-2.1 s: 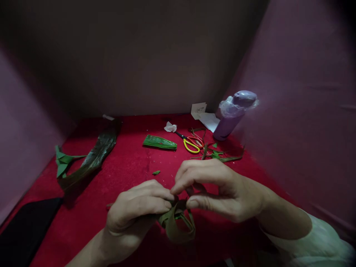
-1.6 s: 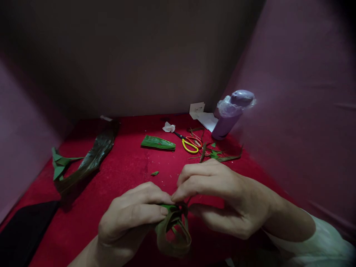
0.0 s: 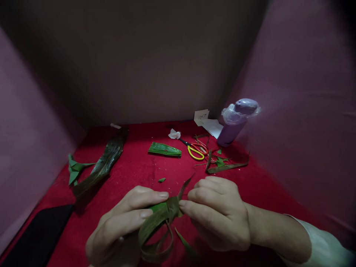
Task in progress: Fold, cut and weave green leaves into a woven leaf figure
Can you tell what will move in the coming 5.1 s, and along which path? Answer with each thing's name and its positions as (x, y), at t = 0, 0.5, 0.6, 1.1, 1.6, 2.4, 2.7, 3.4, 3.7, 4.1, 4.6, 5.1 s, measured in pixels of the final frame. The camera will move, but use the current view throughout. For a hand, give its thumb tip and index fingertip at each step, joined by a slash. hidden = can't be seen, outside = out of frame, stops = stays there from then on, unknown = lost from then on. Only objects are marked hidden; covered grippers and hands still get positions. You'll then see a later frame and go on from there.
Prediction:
woven leaf figure with trailing strips: (165, 214) (152, 186) (153, 183) (155, 181) (159, 181) (157, 178) (158, 179) (158, 178) (157, 179) (156, 178) (162, 181) (162, 185)
left hand: (148, 238)/(152, 224) (153, 191)/(147, 177) (153, 187)/(149, 175) (157, 184)/(151, 174) (160, 183)/(155, 173) (156, 180)/(152, 171) (158, 182)/(153, 173) (158, 181)/(153, 172) (156, 181)/(152, 172) (154, 180)/(149, 168) (162, 184)/(161, 175) (168, 190)/(169, 182)
right hand: (196, 213)/(183, 210) (181, 200)/(183, 201) (178, 197)/(182, 197) (179, 192)/(180, 186) (176, 182)/(185, 190) (176, 185)/(176, 183) (173, 184)/(175, 178) (170, 186)/(176, 187) (172, 185)/(180, 192) (173, 185)/(182, 192) (170, 183)/(174, 186) (171, 184)/(176, 188)

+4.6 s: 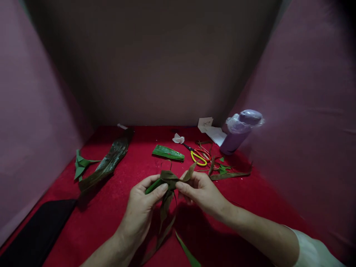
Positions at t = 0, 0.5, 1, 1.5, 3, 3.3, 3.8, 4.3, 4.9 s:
left hand: (169, 184)/(167, 176) (174, 190)/(175, 183) (169, 183)/(170, 176) (168, 183)/(170, 178) (172, 185)/(171, 181) (169, 181)/(174, 182) (169, 180)/(171, 183) (169, 180)/(171, 181) (171, 185)/(169, 178)
right hand: (176, 183)/(180, 187) (177, 185)/(181, 189) (176, 184)/(186, 192) (187, 177)/(186, 178) (180, 184)/(187, 193) (181, 185)/(189, 193) (180, 184)/(189, 192) (179, 181)/(186, 194) (182, 186)/(193, 198)

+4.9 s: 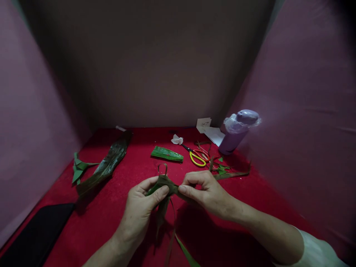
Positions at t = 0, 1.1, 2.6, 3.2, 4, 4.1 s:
woven leaf figure with trailing strips: (165, 186) (162, 184) (171, 195) (165, 189) (165, 190) (168, 193)
folded bright green leaf piece: (167, 154) (167, 154) (167, 154) (165, 154) (167, 165) (170, 169)
left hand: (169, 187)/(167, 180) (165, 184)/(164, 179) (178, 199)/(175, 200) (172, 189)/(170, 187) (171, 189)/(170, 185) (174, 193)/(174, 188)
right hand: (180, 188)/(191, 199) (175, 183)/(180, 187) (173, 184)/(169, 185) (173, 151)/(173, 152) (171, 166)/(177, 164) (175, 171)/(182, 168)

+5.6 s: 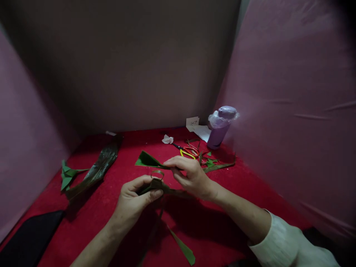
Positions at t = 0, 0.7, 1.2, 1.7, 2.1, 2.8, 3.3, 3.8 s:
woven leaf figure with trailing strips: (157, 187) (148, 180) (143, 177) (148, 181) (155, 183) (162, 188) (164, 191) (163, 193)
folded bright green leaf piece: (155, 162) (151, 170) (145, 169) (150, 170) (159, 160) (153, 175) (153, 174) (153, 180)
left hand: (162, 191)/(160, 186) (155, 180)/(151, 173) (147, 179)/(141, 171) (153, 186)/(147, 177) (160, 187)/(158, 179) (167, 191)/(165, 178) (171, 195)/(163, 184) (169, 197)/(163, 180)
right hand: (175, 169)/(164, 167) (169, 180)/(160, 170) (175, 184)/(165, 181) (164, 178)/(160, 177) (170, 164)/(169, 166) (168, 176)/(165, 175) (169, 174)/(165, 173) (170, 177)/(167, 176)

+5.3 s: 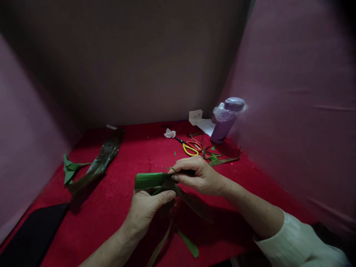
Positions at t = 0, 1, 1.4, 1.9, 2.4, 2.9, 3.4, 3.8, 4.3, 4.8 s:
woven leaf figure with trailing strips: (169, 188) (169, 191) (169, 188) (166, 183) (166, 183) (163, 184) (168, 179) (167, 185) (169, 181) (172, 180)
folded bright green leaf piece: (155, 179) (157, 182) (157, 181) (152, 180) (152, 180) (150, 179) (157, 164) (156, 170) (155, 173) (157, 174)
left hand: (175, 190)/(172, 178) (176, 196)/(174, 180) (176, 191)/(172, 176) (172, 184)/(167, 177) (171, 185)/(167, 178) (172, 185)/(168, 177) (156, 176)/(163, 165) (154, 176)/(159, 164) (165, 179)/(162, 168) (166, 181)/(162, 168)
right hand: (174, 178)/(170, 180) (174, 178)/(170, 176) (174, 181)/(172, 181) (174, 174)/(173, 175) (177, 175)/(172, 176) (169, 178)/(169, 179) (174, 167)/(176, 168) (172, 171)/(176, 172) (172, 172)/(170, 169) (177, 166)/(171, 166)

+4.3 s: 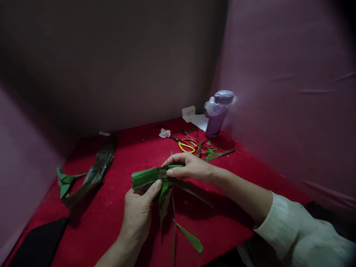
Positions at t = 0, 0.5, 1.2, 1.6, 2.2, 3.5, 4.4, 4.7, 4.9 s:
woven leaf figure with trailing strips: (166, 182) (168, 181) (165, 179) (162, 178) (161, 179) (159, 178) (162, 180) (161, 181) (164, 178)
folded bright green leaf piece: (151, 176) (153, 177) (150, 177) (148, 174) (147, 178) (145, 184) (153, 186) stops
left hand: (162, 181)/(158, 170) (163, 183)/(158, 170) (159, 180)/(153, 175) (157, 178)/(150, 172) (157, 180)/(150, 176) (155, 184)/(147, 174) (162, 189)/(159, 178) (164, 188)/(160, 176) (163, 188)/(162, 177)
right hand: (167, 173)/(165, 170) (171, 167)/(167, 167) (171, 169)/(169, 167) (174, 168)/(171, 168) (172, 170)/(165, 170) (172, 179)/(169, 179) (166, 192)/(165, 184) (173, 188)/(160, 179) (175, 191)/(160, 178)

